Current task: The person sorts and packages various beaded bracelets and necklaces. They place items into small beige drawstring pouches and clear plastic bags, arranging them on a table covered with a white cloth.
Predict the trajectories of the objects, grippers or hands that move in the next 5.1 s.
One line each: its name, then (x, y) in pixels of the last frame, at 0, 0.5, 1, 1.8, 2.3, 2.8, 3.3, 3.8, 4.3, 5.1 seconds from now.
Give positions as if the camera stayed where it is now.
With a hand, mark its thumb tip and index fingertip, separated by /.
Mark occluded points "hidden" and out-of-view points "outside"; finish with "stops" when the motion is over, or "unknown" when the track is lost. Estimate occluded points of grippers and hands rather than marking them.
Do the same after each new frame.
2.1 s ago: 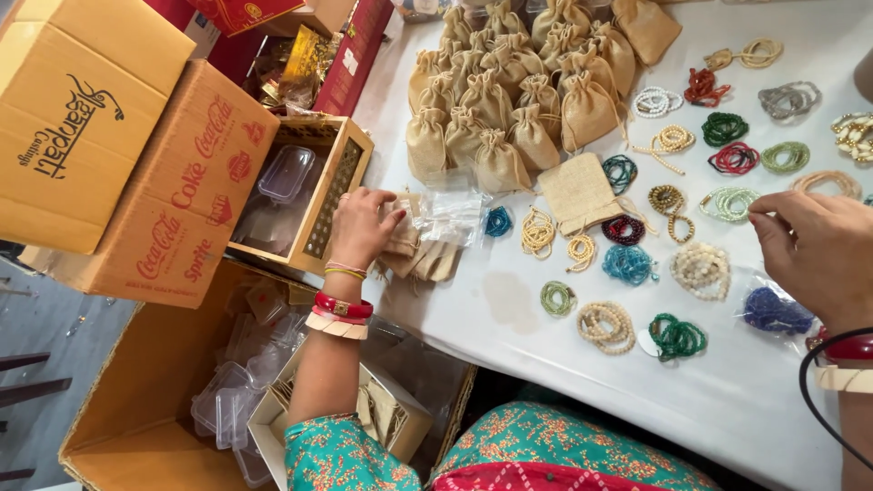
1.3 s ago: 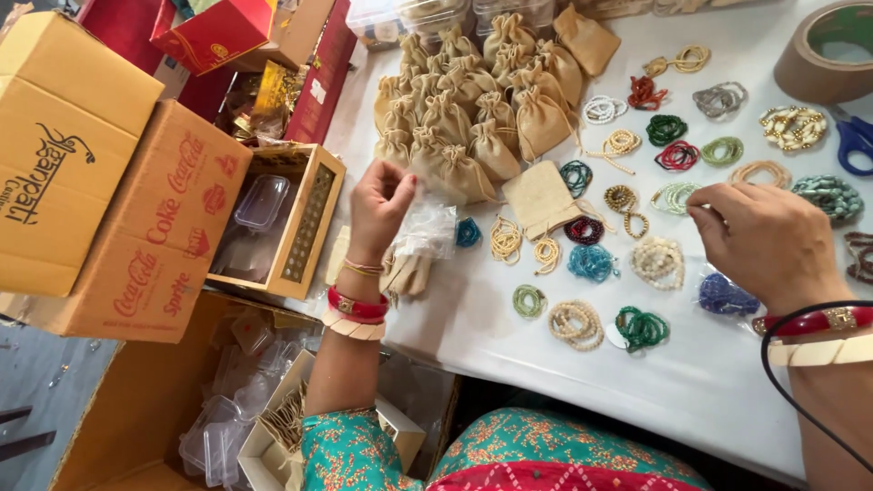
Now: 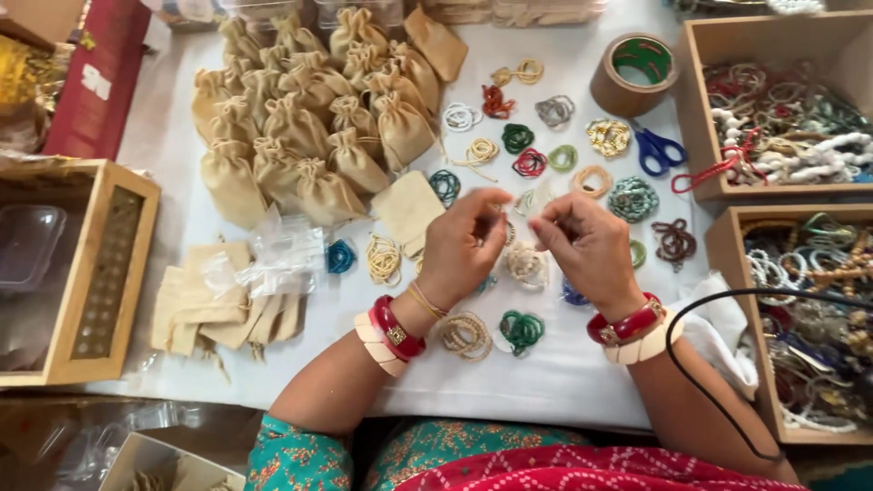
small clear plastic bag: (518, 225) (533, 235) (504, 210) (515, 217) (522, 222) (515, 208) (522, 220) (546, 225) stops
pale green bead strand: (527, 202) (527, 202) (539, 200) (537, 215) (523, 220) (508, 216) (523, 218) (531, 239) stops
left hand: (508, 221)/(509, 203) (537, 254)/(540, 202) (509, 218)/(503, 173) (512, 237)/(505, 181) (517, 238)/(514, 188) (517, 239)/(508, 175) (528, 248)/(521, 187) (518, 240)/(529, 209) (512, 223)/(514, 214) (516, 221)/(512, 218)
right hand: (531, 226)/(540, 225) (543, 226)/(542, 214) (539, 219)/(538, 182) (527, 221)/(534, 207) (515, 224)/(524, 213) (567, 202)/(570, 189) (527, 231)/(522, 220) (518, 262)/(524, 245) (550, 224)/(554, 216) (556, 217)/(555, 219)

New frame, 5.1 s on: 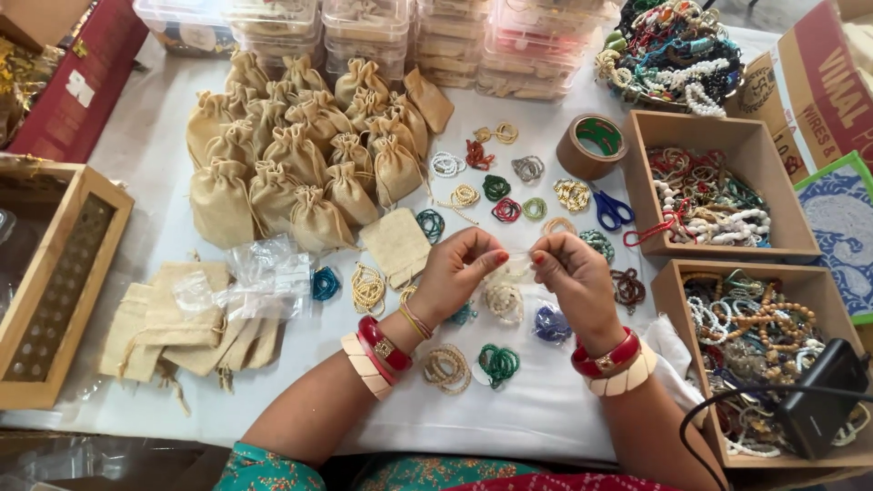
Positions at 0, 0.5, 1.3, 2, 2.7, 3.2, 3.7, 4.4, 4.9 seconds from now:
small clear plastic bag: (514, 269) (505, 272) (515, 251) (513, 242) stops
pale green bead strand: (509, 274) (501, 279) (512, 257) (514, 248) stops
small clear plastic bag: hidden hidden hidden hidden hidden (388, 222) (496, 238) (510, 250) (513, 251)
left hand: (501, 255)/(496, 253) (503, 256)/(491, 254) (456, 211)/(449, 199) (343, 210)/(340, 197) (285, 244)/(308, 236) (383, 216)/(374, 216) (490, 230)/(477, 207) (518, 276)/(529, 227) (523, 280)/(535, 221)
right hand: (536, 254)/(534, 256) (521, 263)/(524, 261) (530, 244)/(535, 230) (570, 223)/(568, 219) (586, 218)/(583, 221) (530, 253)/(528, 243) (514, 264)/(516, 260) (515, 259)/(521, 266) (522, 259)/(514, 264)

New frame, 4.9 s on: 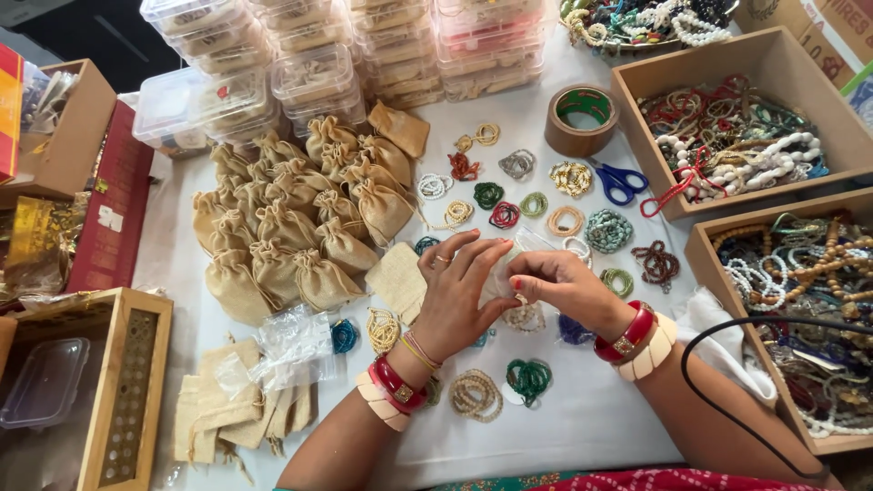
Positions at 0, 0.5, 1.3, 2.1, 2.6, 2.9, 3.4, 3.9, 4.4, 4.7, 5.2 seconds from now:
small clear plastic bag: (502, 277) (500, 271) (512, 248) (504, 264) (507, 262) (517, 257) (512, 255) (514, 261) (517, 268) (509, 273) (528, 264)
white bead strand: (576, 251) (576, 251) (576, 251) (583, 250) (600, 232) (583, 230) (550, 243) (549, 250) (550, 262) (544, 269) (563, 259)
left hand: (519, 306)/(509, 244) (513, 298)/(500, 243) (511, 298)/(513, 256) (500, 282)/(502, 245) (504, 280)/(503, 241) (510, 283)/(508, 242) (507, 287)/(508, 243) (516, 288)/(510, 243) (519, 293)/(515, 242) (510, 296)/(522, 247) (513, 288)/(533, 248)
right hand: (516, 282)/(512, 287) (510, 279)/(514, 285) (505, 266)/(511, 264) (561, 279)/(571, 255) (584, 242)/(589, 231) (556, 251)/(555, 245) (514, 275)/(516, 261) (517, 277)/(517, 266) (531, 265)/(537, 257) (536, 296)/(500, 278) (503, 290)/(502, 276)

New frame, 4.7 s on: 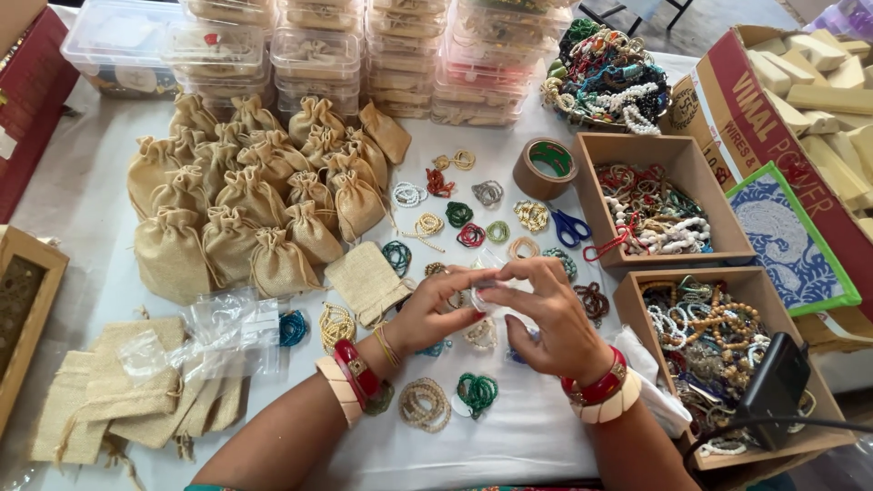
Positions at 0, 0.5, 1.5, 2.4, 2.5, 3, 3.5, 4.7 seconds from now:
small clear plastic bag: (486, 295) (504, 288) (488, 275) (491, 278) (490, 281) (491, 280) (493, 275) (519, 285)
white bead strand: (484, 297) (500, 291) (485, 281) (491, 285) (490, 287) (488, 282) (491, 275) (520, 290)
left hand: (479, 317)/(496, 272) (483, 309)/(501, 275) (469, 278)/(477, 273) (490, 304)/(484, 284) (487, 298)/(481, 286) (478, 288)/(471, 272) (480, 286)/(473, 269) (454, 265)/(455, 251)
right hand: (511, 319)/(485, 297) (482, 310)/(485, 295) (496, 289)/(503, 271) (507, 279)/(509, 279) (500, 284)/(500, 281) (508, 279)/(512, 276) (510, 277)/(514, 276) (526, 267)/(526, 254)

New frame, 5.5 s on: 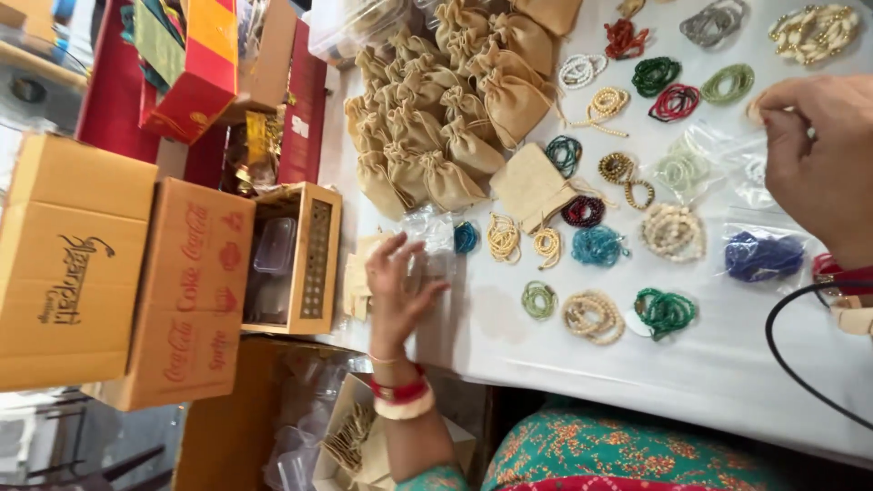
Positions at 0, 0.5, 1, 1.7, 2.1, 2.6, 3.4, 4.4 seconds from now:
small clear plastic bag: hidden (440, 231) (635, 195) (628, 214) (614, 182) (612, 168) (641, 174) (615, 176)
dark brown bead strand: outside outside outside outside outside outside (701, 158) (643, 174)
left hand: (451, 281)/(423, 242) (422, 252)/(421, 245) (628, 210)/(603, 130) (643, 251)/(664, 196) (627, 202)/(618, 159) (622, 188)/(612, 147) (646, 197)/(641, 156) (647, 207)/(660, 167)
right hand: (793, 126)/(779, 132) (747, 128)/(746, 133) (673, 194)/(677, 164) (644, 234)/(640, 222) (713, 144)/(710, 122) (856, 180)/outside (687, 158)/(691, 138) (641, 202)/(596, 171)

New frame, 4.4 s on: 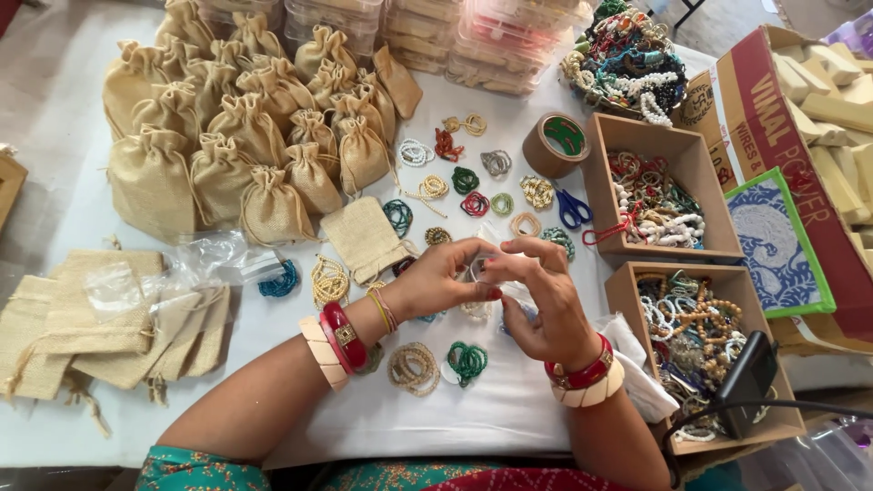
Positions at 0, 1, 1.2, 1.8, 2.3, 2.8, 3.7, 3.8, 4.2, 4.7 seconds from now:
left hand: (498, 298)/(502, 265) (488, 252)/(481, 248) (493, 259)/(491, 246) (498, 271)/(488, 258) (496, 277)/(494, 265) (456, 227)/(455, 211) (374, 209)/(355, 156) (307, 255)/(290, 191) (218, 327)/(210, 284) (208, 274)/(203, 270)
right hand: (515, 296)/(495, 264) (513, 261)/(522, 256) (513, 262)/(518, 258) (518, 254)/(523, 254) (512, 256)/(515, 250) (589, 289)/(591, 275) (544, 241)/(546, 248) (524, 245)/(530, 257) (531, 244)/(537, 244) (544, 242)/(550, 246)

